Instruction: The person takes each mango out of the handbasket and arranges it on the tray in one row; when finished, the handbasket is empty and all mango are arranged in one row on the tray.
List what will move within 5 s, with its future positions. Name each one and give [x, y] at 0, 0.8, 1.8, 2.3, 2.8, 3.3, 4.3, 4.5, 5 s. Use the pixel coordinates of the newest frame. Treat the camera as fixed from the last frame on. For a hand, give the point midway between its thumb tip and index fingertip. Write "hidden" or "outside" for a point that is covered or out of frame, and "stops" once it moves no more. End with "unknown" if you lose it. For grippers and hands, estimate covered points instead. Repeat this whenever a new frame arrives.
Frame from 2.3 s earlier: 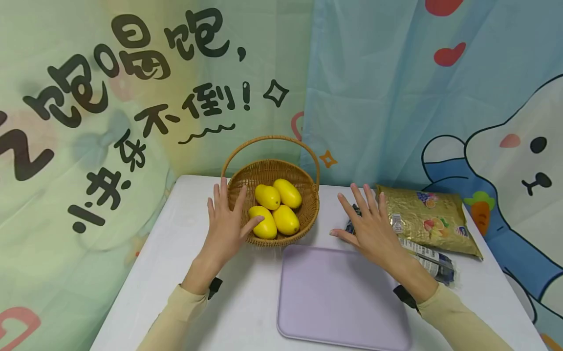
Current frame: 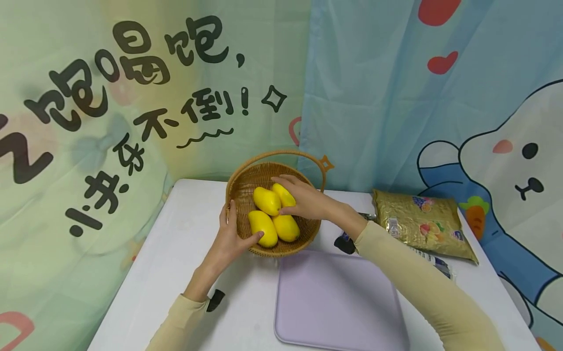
yellow mango: [267, 201] [267, 200] [274, 195] [297, 193] [319, 233] [306, 287] [292, 294] stops
right hand: [282, 194] [273, 202] [279, 199] [303, 198] [325, 237] [313, 290] [297, 297] [301, 297] [319, 263]

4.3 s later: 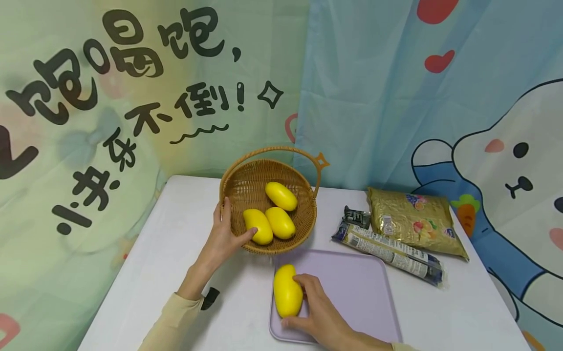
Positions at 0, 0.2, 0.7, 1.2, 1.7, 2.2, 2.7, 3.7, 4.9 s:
yellow mango: [281, 196] [281, 196] [281, 196] [281, 196] [281, 196] [281, 196] [278, 196] [278, 195] [286, 208]
right hand: [293, 294] [296, 294] [315, 261] [316, 223] [293, 196] [285, 191] [284, 194] [286, 196] [293, 209]

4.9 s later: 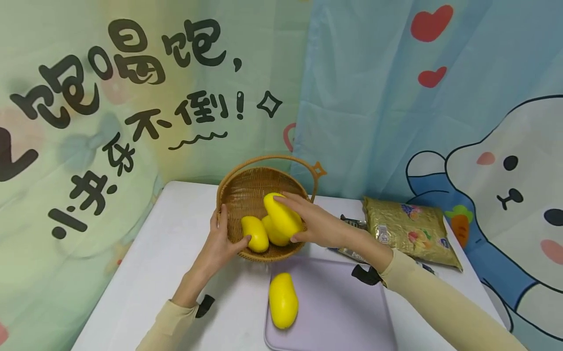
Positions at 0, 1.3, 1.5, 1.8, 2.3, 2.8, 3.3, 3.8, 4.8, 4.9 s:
yellow mango: [283, 215] [315, 280] [314, 289] [311, 295] stops
right hand: [289, 216] [321, 276] [319, 283] [316, 287] [316, 289] [316, 290] [317, 289] [326, 270] [282, 206] [281, 205]

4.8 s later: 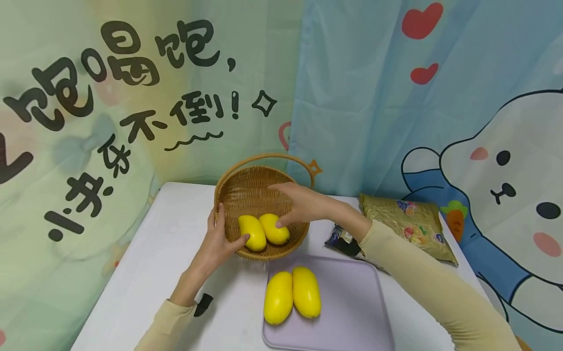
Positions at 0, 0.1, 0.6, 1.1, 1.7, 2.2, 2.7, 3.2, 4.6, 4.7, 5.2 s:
yellow mango: [274, 229] [274, 229] [274, 229] [275, 229] [274, 229] [274, 229] [276, 218] [279, 203] [331, 245] [334, 254] [339, 279]
right hand: [278, 204] [277, 204] [275, 210] [277, 218] [273, 223] [274, 224] [278, 213] [283, 199] [336, 240] [339, 248] [344, 270]

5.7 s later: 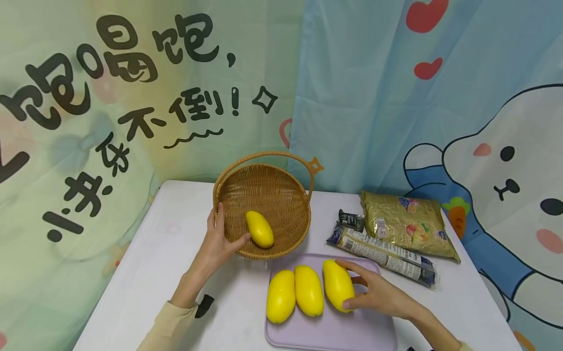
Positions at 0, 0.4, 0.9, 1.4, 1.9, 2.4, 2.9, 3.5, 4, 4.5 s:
right hand: [343, 276] [341, 280] [340, 280] [340, 279] [341, 279] [350, 264] [347, 227] [313, 202] [290, 195] [277, 195]

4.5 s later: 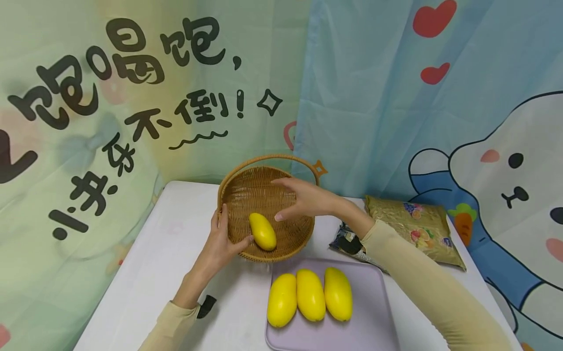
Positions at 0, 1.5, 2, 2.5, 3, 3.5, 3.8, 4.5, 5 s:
yellow mango: [263, 231] [262, 232] [262, 232] [257, 233] [261, 227] [277, 214] [294, 212] [345, 225] [358, 252]
right hand: [280, 198] [269, 220] [266, 223] [259, 227] [262, 221] [278, 208] [295, 206] [345, 220] [360, 244]

